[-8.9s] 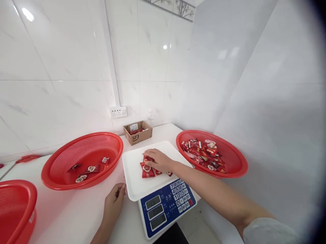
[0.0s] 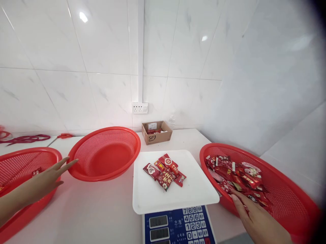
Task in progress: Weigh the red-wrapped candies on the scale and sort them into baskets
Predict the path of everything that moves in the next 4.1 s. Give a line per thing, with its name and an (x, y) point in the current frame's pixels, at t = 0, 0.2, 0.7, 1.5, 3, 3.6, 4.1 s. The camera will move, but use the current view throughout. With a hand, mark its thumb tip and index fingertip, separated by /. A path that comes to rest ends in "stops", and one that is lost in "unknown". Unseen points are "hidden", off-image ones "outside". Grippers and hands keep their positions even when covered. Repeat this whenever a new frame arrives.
bunch of red-wrapped candies: (165, 171) (165, 171) (165, 171) (168, 172) (116, 163) stops
single red-wrapped candy: hidden hidden hidden hidden (170, 167) (130, 140) (122, 156)
right hand: (235, 201)/(231, 191) (234, 198)/(231, 192) (234, 196)/(231, 192) (169, 181)/(170, 161) (165, 168)/(167, 169) (123, 138)/(129, 143) (119, 162)/(120, 159)

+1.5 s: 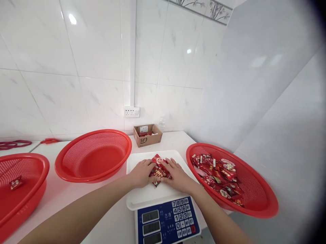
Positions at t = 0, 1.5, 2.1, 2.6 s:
bunch of red-wrapped candies: (158, 171) (108, 166) stops
single red-wrapped candy: hidden (160, 166) (123, 142) (114, 159)
left hand: (161, 180)/(158, 166) (104, 182)/(105, 175) (105, 187)/(108, 181) (103, 186)/(106, 179)
right hand: (159, 179)/(160, 160) (156, 167)/(158, 168) (117, 140)/(121, 145) (112, 165)/(112, 162)

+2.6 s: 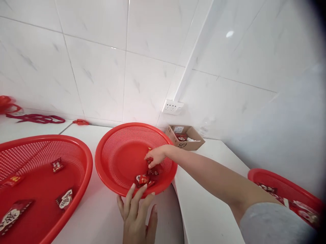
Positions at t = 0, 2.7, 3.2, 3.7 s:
right hand: (150, 170)/(149, 165) (296, 217)/(288, 208) unknown

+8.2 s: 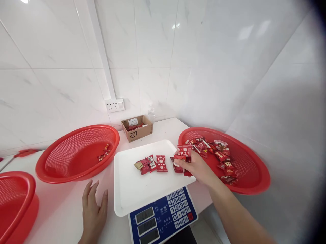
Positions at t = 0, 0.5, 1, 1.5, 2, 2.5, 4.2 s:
red plastic basket: (79, 153) (79, 153) (79, 153) (79, 153) (79, 153) (79, 153) (82, 160)
small bunch of red candy packets: (151, 164) (151, 164) (157, 166) (161, 166) (156, 166) (154, 167) (147, 170)
handful of red candy packets: (182, 159) (182, 161) (192, 159) (215, 160) stops
left hand: (106, 191)/(98, 180) (143, 174)/(145, 163) (154, 186)/(159, 176) (161, 181)/(157, 161) (180, 190)/(179, 171) (162, 177)/(156, 160) (43, 175)/(35, 177)
right hand: (175, 159)/(176, 157) (178, 164)/(178, 159) (184, 162)/(183, 159) (204, 159)/(207, 159) (203, 161)/(206, 160) (202, 162)/(205, 158) (200, 163)/(204, 164)

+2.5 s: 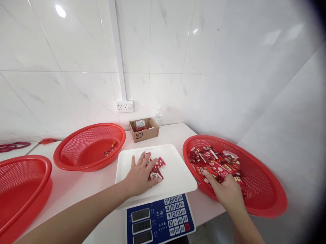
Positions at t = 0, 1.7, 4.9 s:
small bunch of red candy packets: (155, 169) (148, 171) (148, 171)
left hand: (161, 180)/(158, 162) (59, 161)/(53, 162) unknown

